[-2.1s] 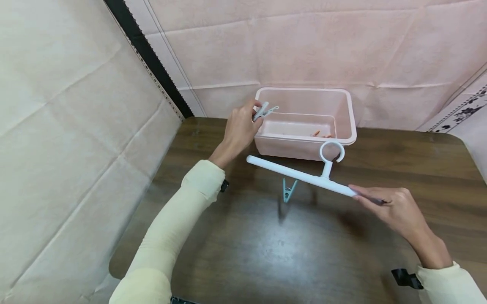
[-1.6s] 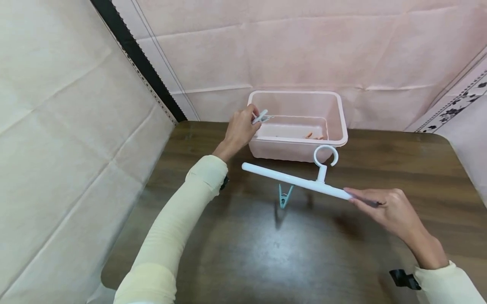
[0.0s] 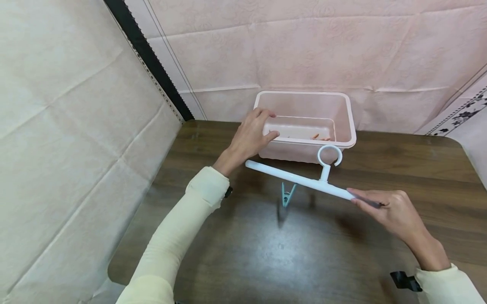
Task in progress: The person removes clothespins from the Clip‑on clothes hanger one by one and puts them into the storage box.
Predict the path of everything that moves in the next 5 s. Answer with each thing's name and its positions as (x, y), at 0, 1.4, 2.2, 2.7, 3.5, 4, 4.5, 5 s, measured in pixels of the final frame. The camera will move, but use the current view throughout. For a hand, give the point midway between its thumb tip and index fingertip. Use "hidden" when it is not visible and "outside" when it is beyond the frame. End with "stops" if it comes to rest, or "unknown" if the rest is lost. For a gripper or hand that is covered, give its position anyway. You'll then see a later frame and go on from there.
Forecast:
teal clothespin: (287, 196) (283, 195) (285, 188) (284, 189) (282, 190) (281, 190) (278, 187) (279, 183)
left hand: (275, 125) (290, 172) (284, 185) (281, 188) (283, 194) (286, 196) (281, 193) (274, 189)

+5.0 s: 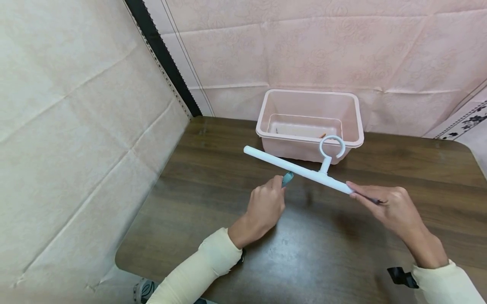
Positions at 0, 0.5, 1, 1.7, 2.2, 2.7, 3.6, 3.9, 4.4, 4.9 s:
white plastic clip-on hanger: (321, 177) (320, 178) (319, 177) (322, 174) (320, 176) (319, 177) (319, 182) (318, 183) stops
teal clothespin: (286, 180) (288, 177) (287, 175) (278, 179) (279, 181) (280, 176) (276, 159) (271, 149) (272, 139) (272, 129)
left hand: (281, 185) (278, 177) (275, 177) (272, 186) (275, 185) (278, 177) (274, 157) (270, 147) (270, 137) (270, 125)

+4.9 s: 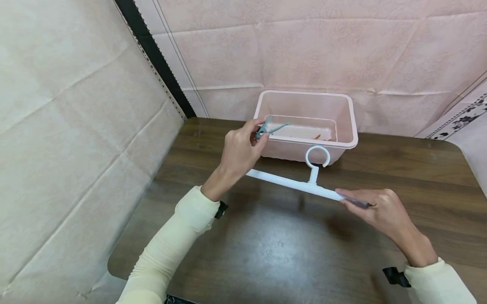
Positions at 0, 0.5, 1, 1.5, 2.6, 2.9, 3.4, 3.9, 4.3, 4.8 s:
white plastic clip-on hanger: (311, 188) (311, 194) (313, 198) (313, 198) (311, 202) (311, 201) (307, 198) (296, 204) stops
teal clothespin: (266, 131) (266, 124) (270, 119) (271, 120) hidden hidden hidden hidden hidden hidden
left hand: (264, 128) (264, 120) (269, 117) (269, 119) (272, 121) (272, 122) (277, 132) (278, 142) (276, 148) (277, 147)
right hand: (339, 197) (339, 201) (341, 205) (341, 205) (339, 208) (338, 207) (332, 206) (320, 209) (316, 212) (315, 211)

